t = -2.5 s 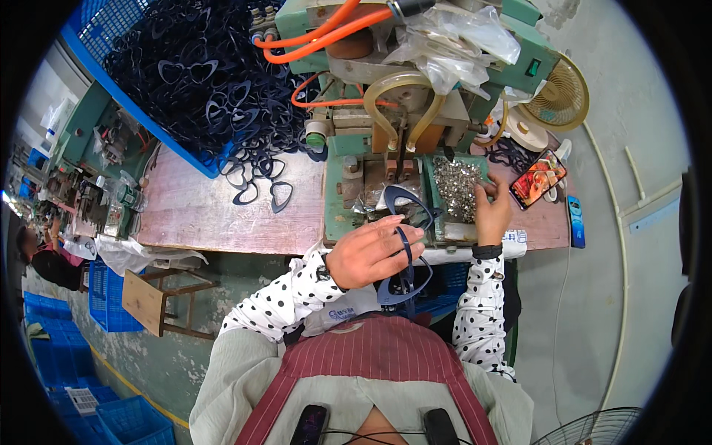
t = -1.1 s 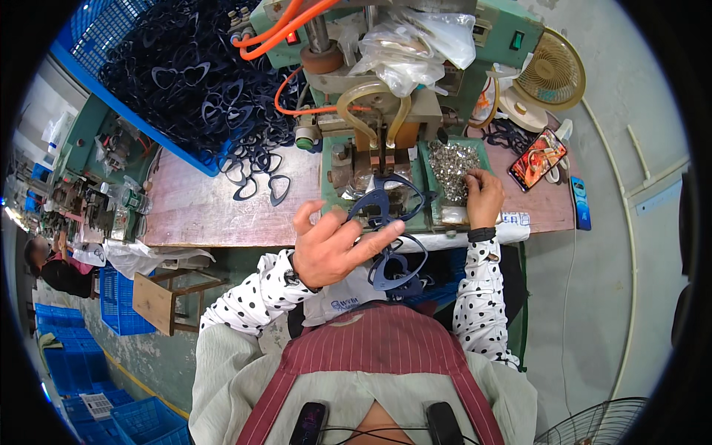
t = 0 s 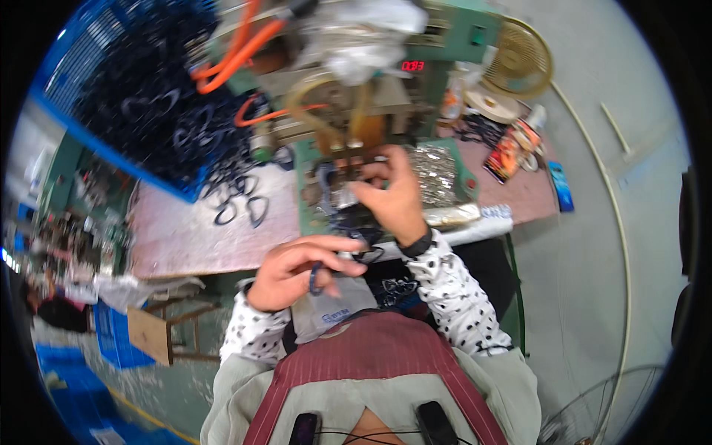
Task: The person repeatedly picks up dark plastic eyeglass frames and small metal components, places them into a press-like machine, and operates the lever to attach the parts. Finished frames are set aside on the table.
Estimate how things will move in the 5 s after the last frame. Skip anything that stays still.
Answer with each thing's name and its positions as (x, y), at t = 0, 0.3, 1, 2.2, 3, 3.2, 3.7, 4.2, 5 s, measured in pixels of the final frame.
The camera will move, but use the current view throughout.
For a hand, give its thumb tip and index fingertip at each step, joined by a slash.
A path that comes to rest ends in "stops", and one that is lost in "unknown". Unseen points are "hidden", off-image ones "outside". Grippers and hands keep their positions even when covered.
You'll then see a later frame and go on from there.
navy heart-shaped eyeglass frame: (334, 258) (276, 193) (324, 276) (370, 237) (374, 239) (370, 240) (370, 240) (370, 240) hidden
navy heart-shaped eyeglass frame: (253, 198) (253, 198) (253, 198) (253, 198) (253, 198) (253, 198) (254, 181) (268, 193) (377, 241)
left hand: (321, 271)/(336, 265) (270, 156)/(282, 163) (343, 318)/(328, 293) (383, 278)/(385, 241) (384, 271)/(386, 239) (316, 232)/(311, 217) (270, 186)/(251, 189) (266, 197)/(263, 191) (383, 255)/(389, 233)
right hand: (352, 185)/(371, 155) (350, 185)/(366, 152) (396, 194)/(403, 178) (437, 194)/(433, 195) (439, 177)/(444, 175) (440, 175)/(444, 172) (442, 179)/(444, 175) (384, 191)/(381, 178) (442, 169)/(451, 154)

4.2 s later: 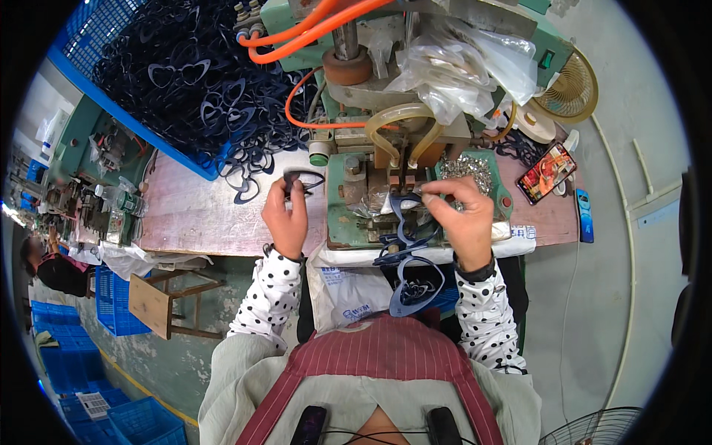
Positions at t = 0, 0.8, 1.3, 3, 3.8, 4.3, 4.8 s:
navy heart-shaped eyeglass frame: (300, 181) (417, 253) (416, 254) (411, 251) hidden hidden hidden
navy heart-shaped eyeglass frame: hidden hidden hidden (309, 178) (415, 256) (404, 255) (404, 255)
left hand: (298, 185)/(295, 179) (420, 268)/(431, 247) (412, 273)/(426, 250) (295, 181)/(297, 175) (413, 267)/(431, 245) (301, 180)/(293, 171) (283, 177)/(274, 178)
right hand: (429, 200)/(428, 187) (481, 183)/(492, 169) (469, 192)/(473, 187) (403, 192)/(424, 164) (475, 208)/(482, 201) (474, 193)/(476, 189) (475, 192)/(476, 186)

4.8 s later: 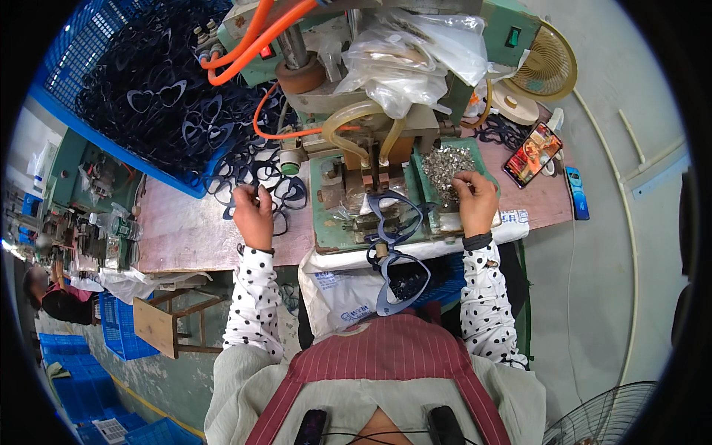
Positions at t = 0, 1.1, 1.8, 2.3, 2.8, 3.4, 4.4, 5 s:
navy heart-shaped eyeglass frame: (286, 206) (286, 206) (286, 206) (288, 200) (363, 206) (390, 274) (394, 252) (394, 252)
navy heart-shaped eyeglass frame: (257, 187) (399, 250) (397, 254) (397, 254) (397, 254) hidden hidden hidden
navy heart-shaped eyeglass frame: hidden hidden hidden hidden hidden hidden (283, 174) (264, 179)
left hand: (266, 188)/(257, 190) (408, 270)/(421, 249) (347, 239)/(335, 215) (287, 200)/(276, 202) (373, 240)/(379, 222) (399, 278)/(414, 265) (287, 182)/(276, 175) (270, 175)/(262, 180)
right hand: (459, 181)/(460, 176) (441, 168)/(453, 148) (457, 185)/(461, 182) (454, 183)/(456, 180) (413, 189)/(410, 176) (383, 187)/(401, 157) (456, 182)/(458, 180) (457, 180)/(463, 175)

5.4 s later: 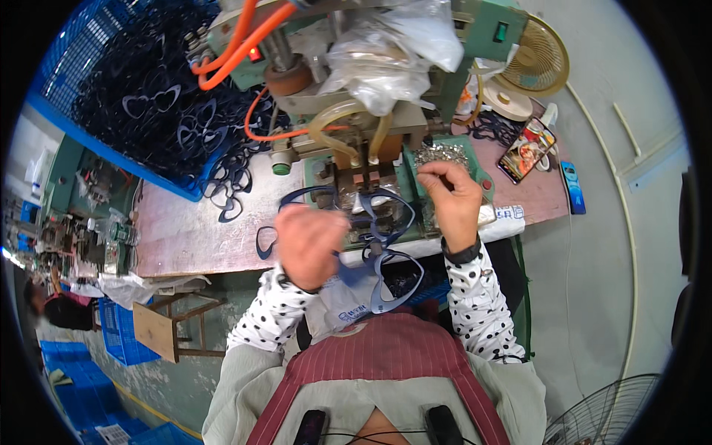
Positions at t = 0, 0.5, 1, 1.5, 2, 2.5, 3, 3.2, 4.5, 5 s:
navy heart-shaped eyeglass frame: (317, 217) (385, 277) (389, 248) (388, 253) (388, 253) (388, 253) hidden hidden hidden hidden
navy heart-shaped eyeglass frame: (274, 236) (274, 236) (274, 236) (274, 236) (272, 207) (318, 202) (377, 269) (383, 269) (386, 249) (386, 249)
left hand: (335, 231)/(340, 217) (386, 280)/(402, 269) (383, 257)/(411, 242) (358, 256)/(375, 245) (273, 216)/(269, 213) (331, 232)/(343, 213) (385, 267)/(403, 256) (387, 272)/(409, 263) (227, 103)/(213, 107) (278, 150)/(258, 145)
right hand: (422, 178)/(422, 170) (368, 187)/(385, 160) (463, 180)/(471, 166) (453, 181)/(456, 180) (448, 181)/(450, 179) (399, 184)/(396, 170) (371, 187)/(387, 159) (373, 185)/(391, 155) (467, 191)/(471, 190) (461, 181)/(466, 179)

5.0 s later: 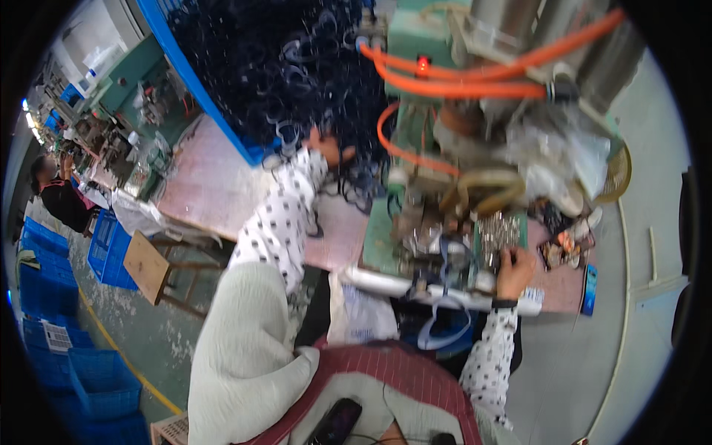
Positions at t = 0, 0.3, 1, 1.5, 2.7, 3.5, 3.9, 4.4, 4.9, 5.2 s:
navy heart-shaped eyeglass frame: hidden hidden (320, 194) (408, 211) (455, 296) (454, 302) (454, 302) hidden hidden hidden
navy heart-shaped eyeglass frame: hidden hidden hidden hidden hidden (329, 186) (440, 249) (440, 319) (449, 294) (450, 293)
left hand: (351, 154)/(332, 140) (322, 163)/(325, 162) (325, 188)/(329, 186) (402, 203)/(403, 193) (442, 308)/(464, 297) (339, 182)/(343, 172) (434, 281)/(458, 275) (439, 319)/(459, 311) (439, 301)/(466, 296) (440, 300)/(467, 297)
right hand: (505, 253)/(510, 252) (508, 249)/(510, 248) (506, 248)/(509, 243) (461, 239)/(466, 226) (499, 252)/(502, 248) (501, 248)/(503, 244) (491, 240)/(491, 231) (448, 232)/(469, 212) (506, 251)/(514, 243) (497, 251)/(503, 247)

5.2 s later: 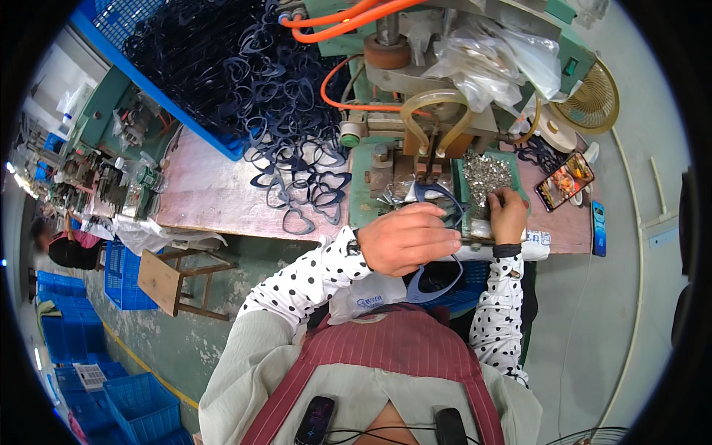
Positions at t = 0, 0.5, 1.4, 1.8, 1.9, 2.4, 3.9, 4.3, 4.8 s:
navy heart-shaped eyeglass frame: hidden hidden (288, 158) (293, 184) (304, 199) (349, 131) (433, 242) (438, 255) (438, 255)
navy heart-shaped eyeglass frame: hidden hidden hidden hidden hidden hidden (316, 216) (320, 204) (291, 160)
left hand: (430, 252)/(455, 244) (301, 196)/(295, 194) (297, 150)/(294, 150) (274, 142)/(296, 133) (280, 164)/(319, 146) (343, 116)/(360, 140) (430, 227)/(445, 223) (318, 200)/(323, 192) (289, 158)/(291, 163)
right hand: (491, 196)/(497, 191) (496, 192)/(495, 190) (447, 191)/(448, 175) (433, 174)/(449, 153) (438, 171)/(448, 155) (425, 181)/(447, 155) (494, 196)/(498, 193) (502, 195)/(503, 190) (488, 191)/(488, 186)

